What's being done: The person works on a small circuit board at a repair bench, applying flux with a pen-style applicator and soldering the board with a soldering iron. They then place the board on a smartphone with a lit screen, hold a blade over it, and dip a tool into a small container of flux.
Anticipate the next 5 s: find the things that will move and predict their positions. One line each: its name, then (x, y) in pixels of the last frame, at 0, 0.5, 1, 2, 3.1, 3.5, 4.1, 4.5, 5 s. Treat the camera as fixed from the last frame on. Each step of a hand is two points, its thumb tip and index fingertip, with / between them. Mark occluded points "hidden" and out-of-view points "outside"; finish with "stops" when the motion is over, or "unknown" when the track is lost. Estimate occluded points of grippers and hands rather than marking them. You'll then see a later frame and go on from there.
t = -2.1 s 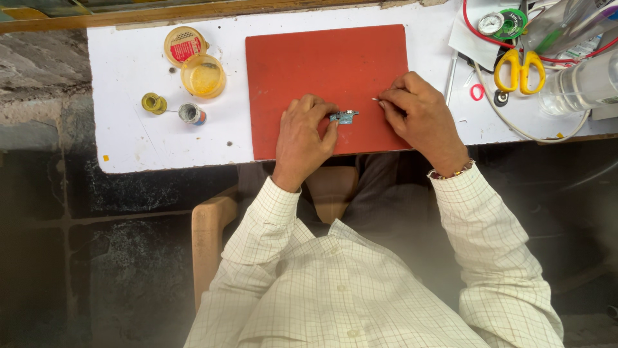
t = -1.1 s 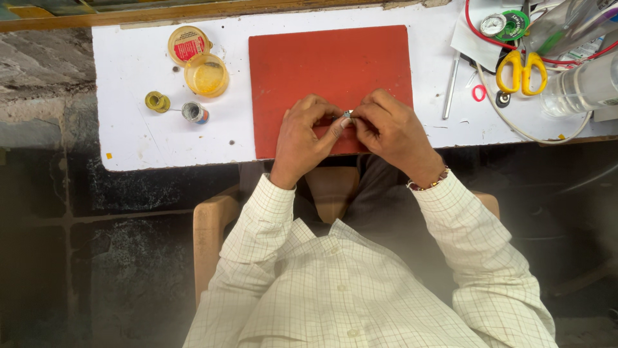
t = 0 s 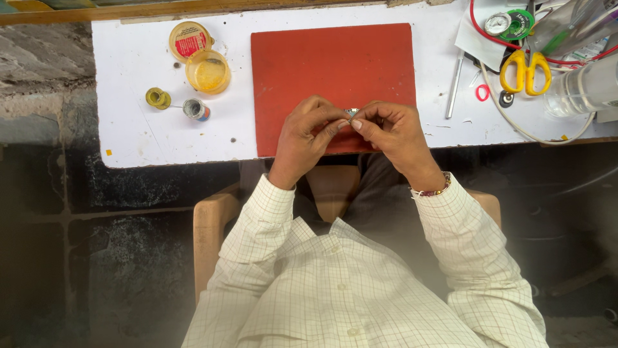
left hand: (345, 124)/(347, 115) (338, 123)/(338, 99) (336, 119)/(342, 94) (335, 118)/(339, 98) (336, 118)/(340, 100) (339, 120)/(341, 103) (342, 127)/(340, 94) (344, 128)/(339, 105) (345, 129)/(339, 104)
right hand: (355, 123)/(353, 123) (360, 120)/(363, 116) (356, 118)/(360, 115) (363, 130)/(358, 121) (362, 135)/(352, 118) (361, 134)/(353, 116) (369, 131)/(363, 116) (365, 130)/(359, 116) (363, 131)/(358, 115)

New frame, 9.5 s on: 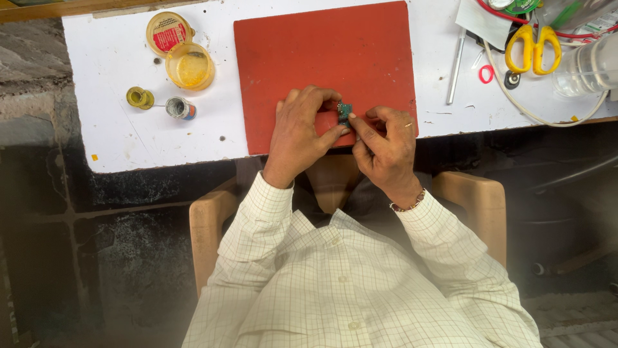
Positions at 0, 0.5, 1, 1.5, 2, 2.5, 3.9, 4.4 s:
small green circuit board: (344, 113) (344, 112) (343, 116) (342, 116) (341, 117) (341, 117) (335, 114) (331, 114)
left hand: (347, 129)/(336, 100) (347, 129)/(336, 100) (344, 132)/(335, 101) (343, 132)/(333, 101) (343, 132)/(332, 101) (343, 132)/(332, 101) (337, 128)/(326, 100) (333, 129)/(322, 100)
right hand: (361, 133)/(352, 117) (363, 131)/(355, 114) (368, 116)/(362, 104) (368, 123)/(356, 110) (365, 127)/(352, 114) (364, 126)/(351, 113) (359, 119)/(353, 104) (355, 118)/(350, 104)

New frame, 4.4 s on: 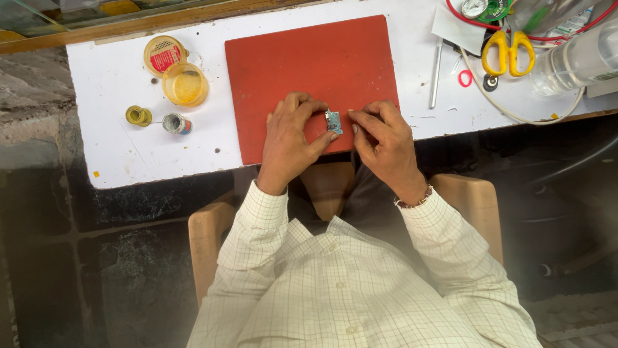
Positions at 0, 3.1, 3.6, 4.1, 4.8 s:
right hand: (357, 125)/(351, 111) (358, 127)/(353, 118) (356, 127)/(353, 117) (355, 128)/(351, 119) (398, 170)/(375, 158)

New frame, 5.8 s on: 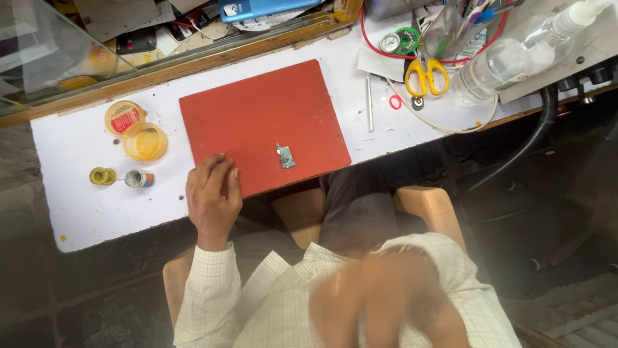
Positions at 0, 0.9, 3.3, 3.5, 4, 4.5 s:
silver smartphone screen panel: hidden hidden hidden outside (366, 109) (360, 108)
left hand: (234, 171)/(230, 162) outside outside outside (266, 111)/(239, 96) (316, 164)/(288, 166)

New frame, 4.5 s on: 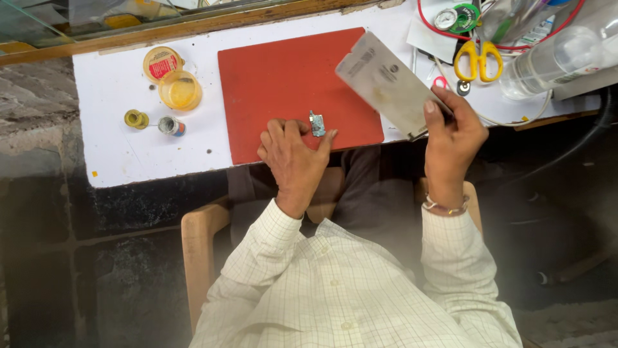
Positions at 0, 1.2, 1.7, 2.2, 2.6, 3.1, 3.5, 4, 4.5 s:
silver smartphone screen panel: (388, 83) (359, 98) (350, 98) (339, 106) (326, 124) (322, 124) stops
left hand: (334, 136)/(306, 133) (323, 143)/(310, 136) (318, 144)/(308, 138) (309, 142)/(299, 132) (320, 136)/(311, 126) (318, 137)/(311, 126) (317, 134)/(311, 124) (313, 132)/(310, 123) (242, 126)/(230, 115)
right hand: (424, 107)/(432, 93) (391, 93)/(393, 80) (383, 94)/(378, 83) (367, 102)/(367, 70) (354, 105)/(345, 67) (362, 105)/(361, 72) (358, 132)/(360, 82) (362, 131)/(361, 82) (369, 123)/(372, 81)

